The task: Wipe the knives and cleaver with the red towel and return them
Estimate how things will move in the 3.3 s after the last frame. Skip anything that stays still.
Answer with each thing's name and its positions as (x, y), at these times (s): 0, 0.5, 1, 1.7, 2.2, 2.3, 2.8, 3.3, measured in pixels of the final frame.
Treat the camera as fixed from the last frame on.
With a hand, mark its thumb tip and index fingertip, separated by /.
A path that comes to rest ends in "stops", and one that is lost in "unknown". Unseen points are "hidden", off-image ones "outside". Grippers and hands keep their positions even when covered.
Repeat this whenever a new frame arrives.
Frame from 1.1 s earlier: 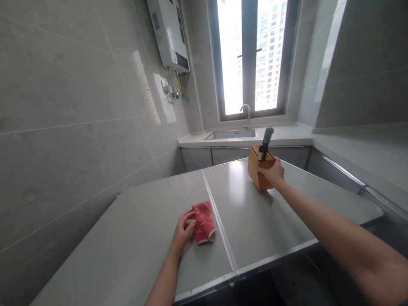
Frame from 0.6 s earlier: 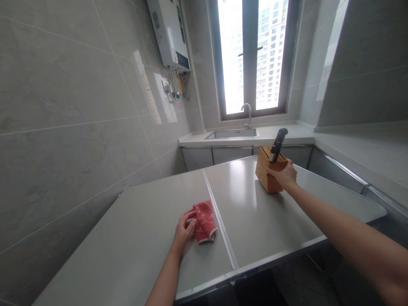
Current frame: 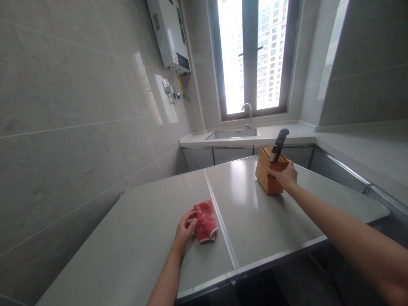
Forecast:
wooden knife block with knives: (270, 172) (266, 172) (257, 173) stops
red towel: (205, 221) (205, 221) (205, 221) (205, 221) (205, 221) (205, 218) (224, 206) (282, 214)
left hand: (196, 218)/(197, 212) (197, 219)/(197, 211) (196, 218)/(197, 209) (195, 218)/(196, 210) (192, 220)/(193, 209) (192, 220)/(194, 210) (191, 217)/(194, 211) (189, 215)/(191, 222)
right hand: (266, 168)/(283, 161) (262, 169)/(277, 161) (253, 168)/(266, 162) (253, 171)/(267, 163) (215, 215)/(217, 205) (201, 227)/(206, 206) (234, 196)/(233, 198) (286, 201)/(289, 199)

